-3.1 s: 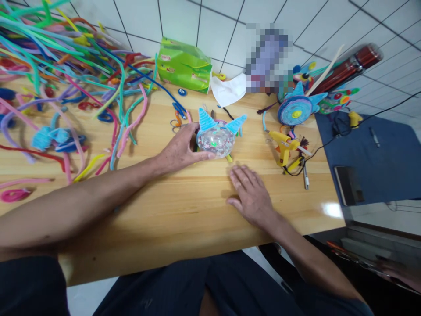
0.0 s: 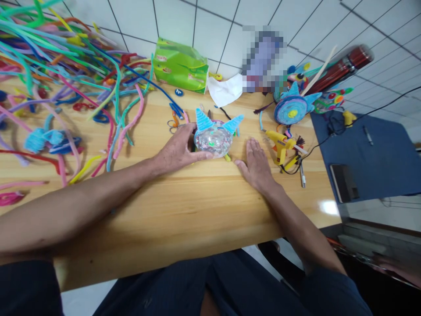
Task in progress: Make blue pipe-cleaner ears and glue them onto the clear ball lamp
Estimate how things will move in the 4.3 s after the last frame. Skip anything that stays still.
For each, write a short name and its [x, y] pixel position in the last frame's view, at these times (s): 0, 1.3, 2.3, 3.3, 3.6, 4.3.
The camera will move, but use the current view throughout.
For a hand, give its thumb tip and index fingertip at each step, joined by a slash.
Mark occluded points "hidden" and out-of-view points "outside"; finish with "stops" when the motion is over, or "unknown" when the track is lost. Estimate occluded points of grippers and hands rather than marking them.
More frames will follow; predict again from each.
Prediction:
right hand: [235, 162]/[245, 140] [227, 172]/[230, 147] [236, 180]/[242, 155] [237, 176]/[239, 151] [231, 179]/[233, 154] [247, 164]/[242, 151]

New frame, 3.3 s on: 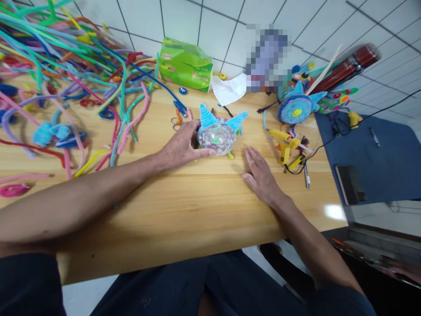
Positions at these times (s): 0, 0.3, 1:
right hand: [239, 174]/[242, 149] [233, 178]/[236, 152] [250, 163]/[245, 149]

